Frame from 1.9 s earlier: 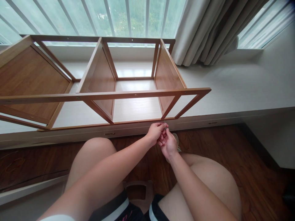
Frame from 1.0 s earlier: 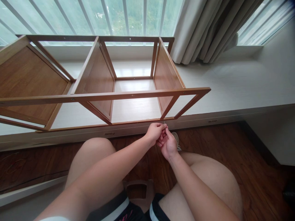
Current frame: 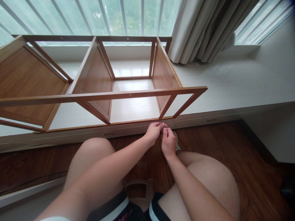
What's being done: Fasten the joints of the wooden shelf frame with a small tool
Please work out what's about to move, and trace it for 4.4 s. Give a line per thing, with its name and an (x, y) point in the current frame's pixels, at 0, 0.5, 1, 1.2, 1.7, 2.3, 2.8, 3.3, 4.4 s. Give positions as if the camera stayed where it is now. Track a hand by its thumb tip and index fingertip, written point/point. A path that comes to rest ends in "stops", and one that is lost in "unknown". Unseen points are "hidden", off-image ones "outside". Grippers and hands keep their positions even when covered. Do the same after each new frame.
small metal hex key: (164, 127) (164, 125) (164, 126) (164, 127) (163, 125) (163, 123) (163, 123) (163, 124) (140, 139)
left hand: (166, 124)/(167, 127) (165, 123)/(167, 126) (166, 123)/(167, 127) (166, 123)/(167, 127) (165, 122)/(166, 125) (164, 122)/(165, 126) (164, 123)/(164, 126) (159, 126)/(159, 126) (112, 119)/(115, 110)
right hand: (165, 129)/(162, 132) (165, 128)/(161, 129) (167, 127)/(163, 133) (167, 127)/(163, 132) (165, 127)/(162, 132) (163, 127)/(161, 128) (165, 126)/(163, 132) (165, 127)/(161, 134) (141, 143)/(145, 149)

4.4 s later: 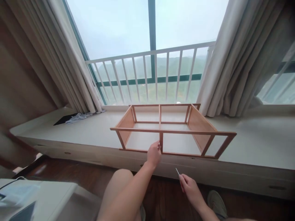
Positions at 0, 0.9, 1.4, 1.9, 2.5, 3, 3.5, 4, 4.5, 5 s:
small metal hex key: (178, 173) hidden hidden (168, 190) (164, 181) (156, 178) (150, 178) (150, 181) (151, 182) (152, 184)
wooden shelf frame: (161, 128) (161, 128) (161, 128) (161, 128) (161, 128) (161, 128) (161, 128) (161, 128) (161, 128) (148, 128)
small metal screw: hidden hidden hidden outside (141, 158) (136, 156) (137, 155) hidden hidden hidden
left hand: (160, 147)/(162, 142) (33, 216)/(42, 210) outside outside (142, 156)/(142, 158) (138, 156)/(138, 158) (138, 155)/(138, 157) (138, 154)/(139, 156) (137, 151)/(139, 156) (136, 150)/(134, 144)

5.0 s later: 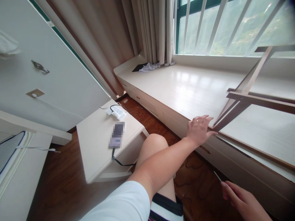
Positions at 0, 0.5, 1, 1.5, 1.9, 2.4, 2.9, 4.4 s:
small metal hex key: (218, 177) (218, 179) (219, 180) (232, 179) (244, 172) (234, 159) (227, 155) (228, 153)
wooden shelf frame: (274, 107) (274, 108) (277, 111) outside outside outside stops
left hand: (217, 130)/(215, 120) (214, 130)/(219, 128) (223, 138)/(220, 134) (233, 147)/(230, 141) (232, 145)/(220, 139) (232, 146)/(231, 151) (232, 149)/(229, 150) (229, 145)/(227, 148)
right hand: (222, 187)/(227, 200) (221, 188)/(226, 201) (222, 189)/(227, 203) (236, 191)/(239, 202) (247, 182)/(246, 194) (235, 167)/(233, 176) (227, 163)/(228, 172) (229, 159)/(227, 169)

